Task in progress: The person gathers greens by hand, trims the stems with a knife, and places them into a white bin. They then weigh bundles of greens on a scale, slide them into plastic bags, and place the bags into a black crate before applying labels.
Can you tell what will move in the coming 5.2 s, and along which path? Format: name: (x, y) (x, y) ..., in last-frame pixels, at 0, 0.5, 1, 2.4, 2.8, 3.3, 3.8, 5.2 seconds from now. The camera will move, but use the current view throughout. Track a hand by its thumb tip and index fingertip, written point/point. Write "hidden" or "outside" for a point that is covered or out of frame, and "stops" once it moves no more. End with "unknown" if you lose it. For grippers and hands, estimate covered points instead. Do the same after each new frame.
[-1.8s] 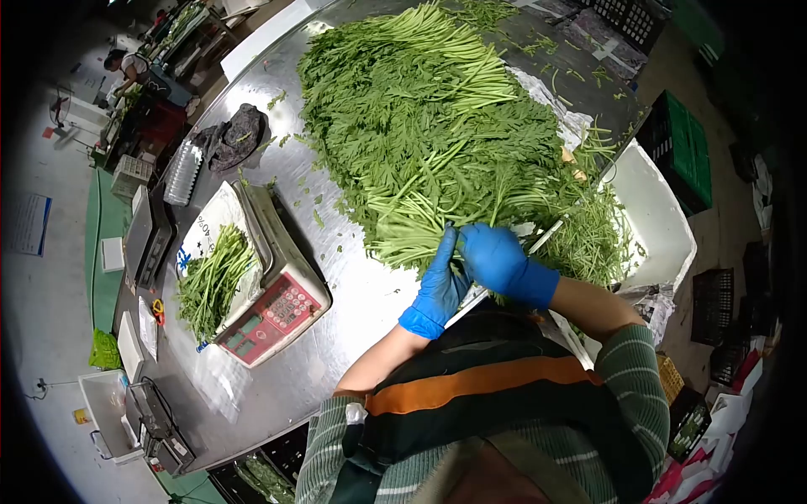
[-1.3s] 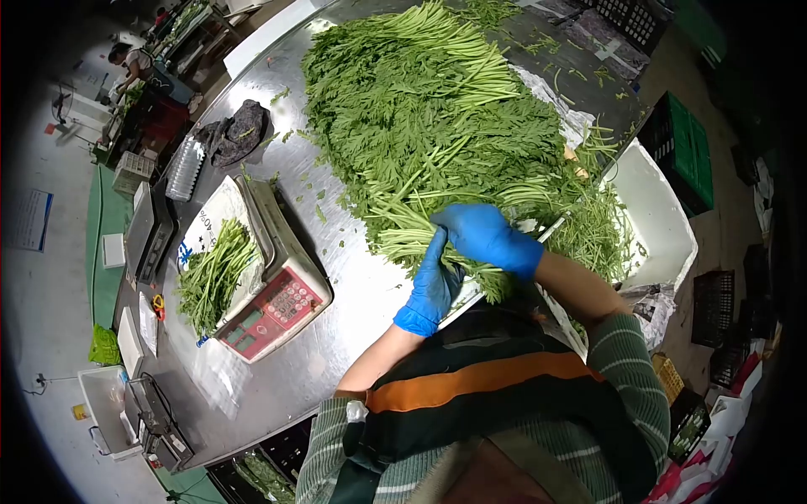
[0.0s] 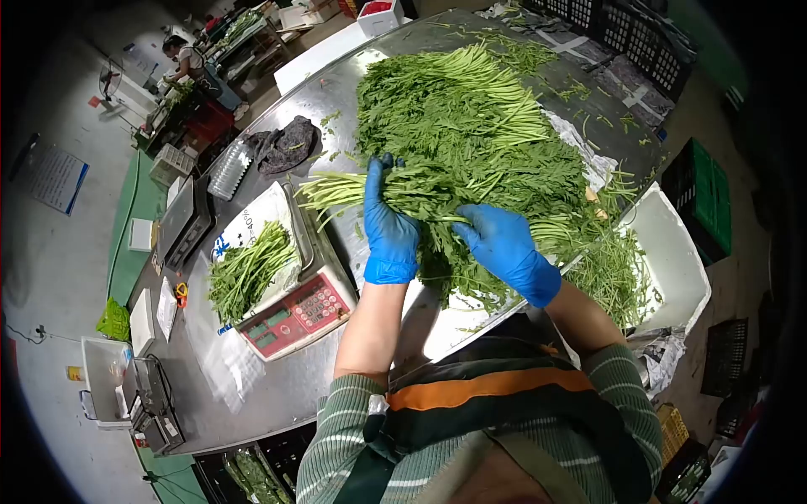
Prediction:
bunch of leafy greens: (403, 195) (427, 196) (445, 198) (474, 185) (452, 161) (458, 181) (435, 178) (612, 205)
single leafy stalk: hidden hidden hidden hidden (475, 182) (466, 187) (604, 149) hidden
left hand: (375, 166)/(381, 156) (403, 166)/(409, 159) (412, 169)/(424, 161) (458, 131)/(463, 125) (440, 115)/(439, 111) (451, 130)/(449, 125) (393, 122)/(398, 128) (633, 216)/(624, 202)
right hand: (454, 229)/(460, 211) (485, 241)/(487, 230) (518, 221)/(510, 189) (480, 100)/(480, 84) (488, 196)/(494, 185) (482, 201)/(483, 192) (614, 154)/(604, 141) (624, 139)/(618, 142)

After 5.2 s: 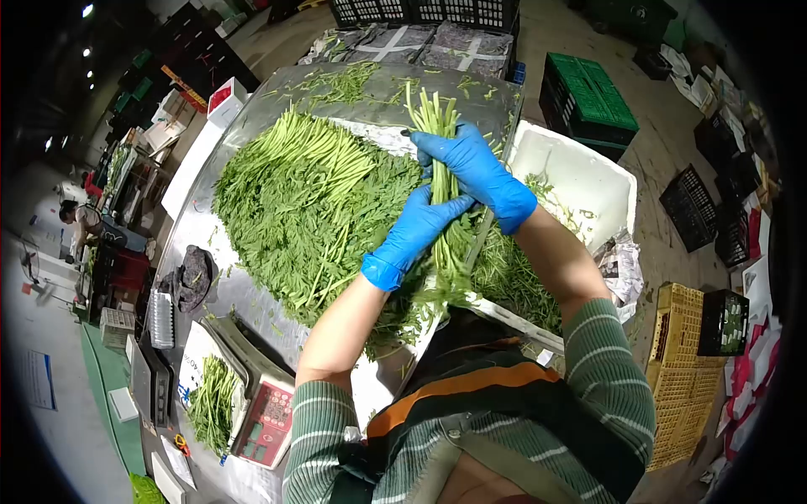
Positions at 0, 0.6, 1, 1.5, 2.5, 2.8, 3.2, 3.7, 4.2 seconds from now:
bunch of leafy greens: (444, 202) (392, 219) (466, 229) (521, 245) (474, 215) (443, 238) (440, 256) (435, 278) (291, 466)
wooden-handled knife: hidden (454, 150) (497, 203) (533, 246) (448, 169) (443, 163) (443, 163) (443, 163) hidden
left hand: (472, 197)/(464, 183) (401, 197)/(408, 198) (477, 206)/(489, 214) (552, 226)/(549, 238) (493, 199)/(489, 178) (461, 245)/(447, 233) (449, 243)/(444, 236) (451, 268)/(447, 252) (300, 459)/(301, 449)
right hand: (414, 136)/(417, 138) (458, 175)/(466, 169) (509, 218)/(513, 211) (539, 249)/(542, 237) (474, 176)/(483, 160) (533, 190)/(532, 192) (521, 193)/(521, 193) (491, 247)/(477, 243) (298, 440)/(285, 439)

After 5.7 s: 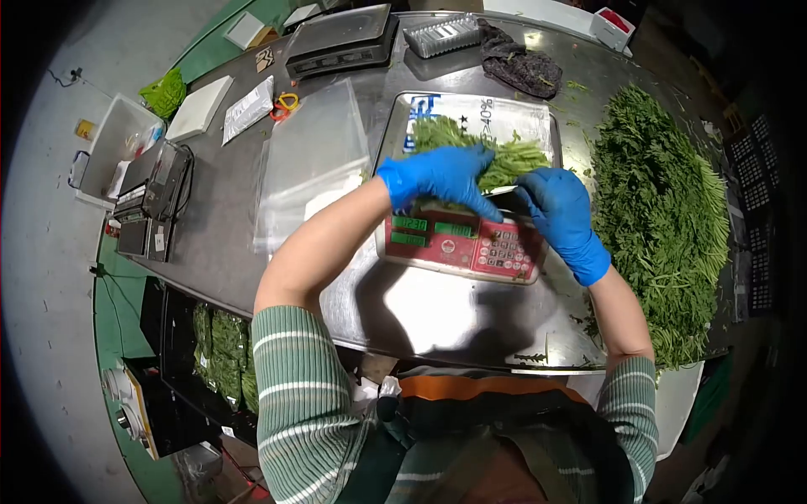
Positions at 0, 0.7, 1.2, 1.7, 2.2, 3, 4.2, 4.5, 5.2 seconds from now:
bunch of leafy greens: (479, 164) hidden hidden hidden hidden hidden hidden (298, 259) (235, 197)
printed white wrapping sheet: (473, 132) (485, 160) (424, 143) (223, 261) (235, 260) (283, 270) (277, 250) (316, 246) (243, 180)
clear plastic bag: hidden hidden hidden (303, 166) (297, 152) (295, 170) (257, 224) (282, 237) (209, 232)
left hand: (495, 212)/(489, 153) (510, 158)/(492, 131) (377, 201)/(359, 156) (204, 292)/(185, 270) (210, 295)/(194, 272) (243, 297)/(232, 263) (250, 267)/(245, 252) (267, 295)/(265, 281) (162, 247)/(161, 206)
right hand: (518, 191)/(522, 185) (510, 141)/(515, 140) (504, 108)/(501, 92) (300, 190)/(306, 184) (308, 192)/(308, 191) (296, 200)/(301, 196) (242, 294)/(255, 252) (308, 267)/(314, 247) (237, 190)/(244, 201)

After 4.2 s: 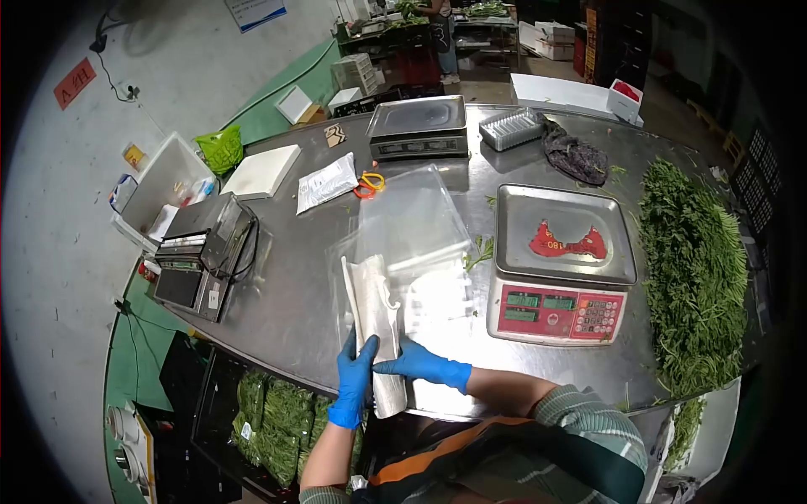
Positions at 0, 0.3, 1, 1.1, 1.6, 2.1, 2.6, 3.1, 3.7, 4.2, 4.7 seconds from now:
bunch of leafy greens: hidden (389, 339) (344, 267) (353, 276) (364, 319) (410, 322) (393, 322) (367, 301) (399, 315) stops
printed white wrapping sheet: (376, 328) (408, 326) (360, 250) (363, 249) (373, 292) (485, 88) (536, 211) stops
clear plastic bag: (385, 296) (392, 313) (358, 290) (360, 296) (378, 336) (414, 328) (398, 327) (381, 312) (405, 321) (405, 316) (412, 315)
left hand: (374, 339)/(359, 325) (371, 371)/(366, 357) (296, 301)/(306, 254) (289, 302)/(308, 260) (323, 333)/(335, 301) (327, 328)/(339, 297) (334, 314)/(342, 282) (272, 296)/(270, 257) (354, 383)/(360, 352) (409, 385)/(419, 368) (402, 389)/(419, 368)
right hand: (370, 367)/(376, 325) (426, 343)/(425, 324) (401, 255)/(397, 268) (395, 256)/(396, 270) (411, 316)/(390, 312) (652, 138)/(651, 116) (463, 347)/(422, 340) (399, 240)/(395, 231) (458, 380)/(453, 374) (458, 395)/(462, 392) (449, 390)/(448, 385)

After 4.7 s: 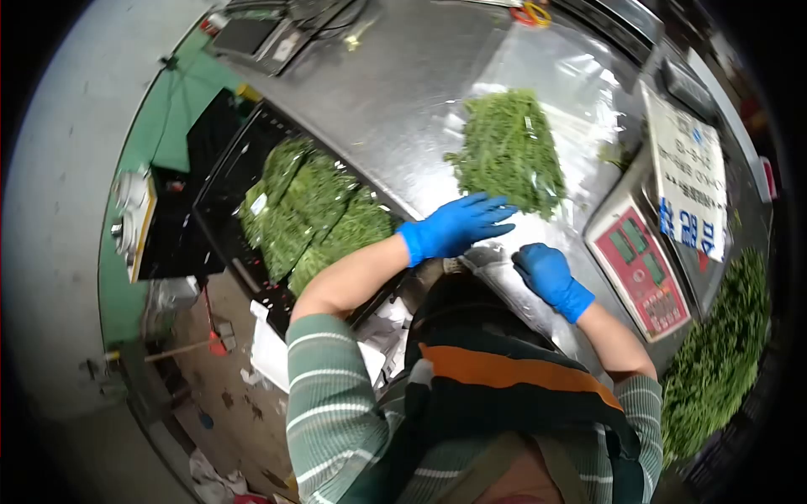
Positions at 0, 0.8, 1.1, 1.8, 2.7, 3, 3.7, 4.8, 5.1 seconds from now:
bunch of leafy greens: (508, 154) (499, 169) (496, 165) (459, 128) hidden hidden (328, 282) stops
printed white wrapping sheet: (687, 176) (687, 176) (687, 176) (687, 176) hidden (759, 220) (686, 242) (664, 212) (664, 212)
clear plastic bag: (508, 161) (491, 172) (489, 168) (459, 129) hidden hidden (328, 282) stops
strip of labels: hidden hidden hidden hidden hidden hidden (262, 312) (280, 351) (289, 377)
product label: hidden hidden hidden hidden hidden hidden hidden (269, 253) (362, 228)
product label: hidden hidden hidden hidden hidden hidden hidden (280, 346) (292, 374)
left hand: (479, 236)/(514, 225) (477, 231)/(492, 214) (457, 171)/(474, 195) (462, 161)/(432, 128) (246, 237)/(250, 227) (256, 244)/(260, 229) (244, 305)/(235, 300) (277, 355)/(279, 348) (285, 376)/(287, 369)
right hand: (517, 267)/(518, 261) (553, 244)/(532, 233) (542, 192)/(540, 199) (511, 126)/(499, 128) unknown

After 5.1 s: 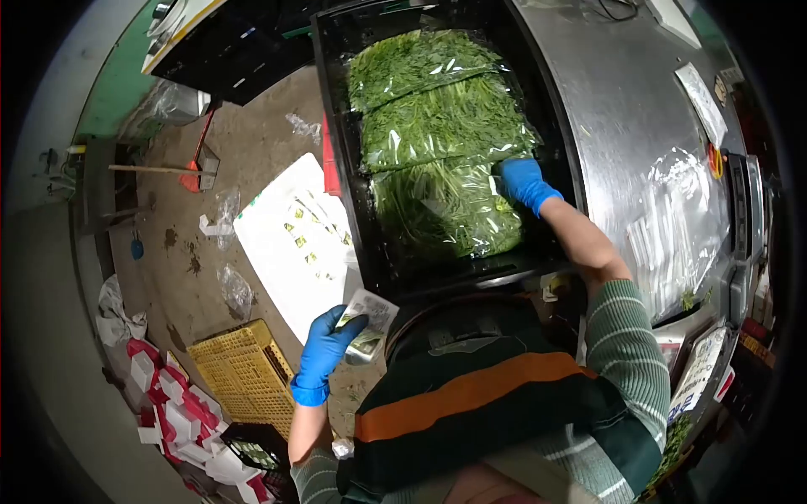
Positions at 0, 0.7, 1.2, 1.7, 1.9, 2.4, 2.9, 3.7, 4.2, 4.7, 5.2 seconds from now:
strip of labels: (366, 323) (383, 295) (411, 268) (381, 249) (416, 229) (434, 186) (382, 204) (395, 197) (328, 214) (344, 174) (314, 196)
product label: (368, 318) (375, 294) (400, 206) (420, 226) stops
product label: hidden hidden (422, 257) (387, 217) (430, 202) (434, 174) (511, 85) (494, 113) (494, 113) (494, 113) hidden
product label: hidden hidden hidden hidden hidden hidden (378, 171) (395, 116) (398, 113) stops
product label: hidden hidden hidden hidden hidden hidden (384, 240) (396, 183) (322, 180) (334, 136) (387, 64)
left hand: (364, 321)/(363, 309) (385, 289)/(372, 270) (421, 309)/(405, 292) (373, 264)/(373, 252) (404, 236)/(397, 216) (452, 193)/(439, 180) (383, 221)/(377, 206) (402, 226)/(390, 211) (330, 229)/(320, 208) (333, 147)/(333, 149) (316, 203)/(309, 188)
right hand: (502, 182)/(506, 177) (409, 288)/(397, 272) (414, 184)/(414, 178) (418, 198)/(401, 167) (437, 184)/(429, 165) (450, 157)/(447, 149) (466, 115)/(479, 72) (401, 97)/(402, 93) (342, 138)/(331, 111) (353, 135)/(349, 124) (389, 63)/(387, 19)

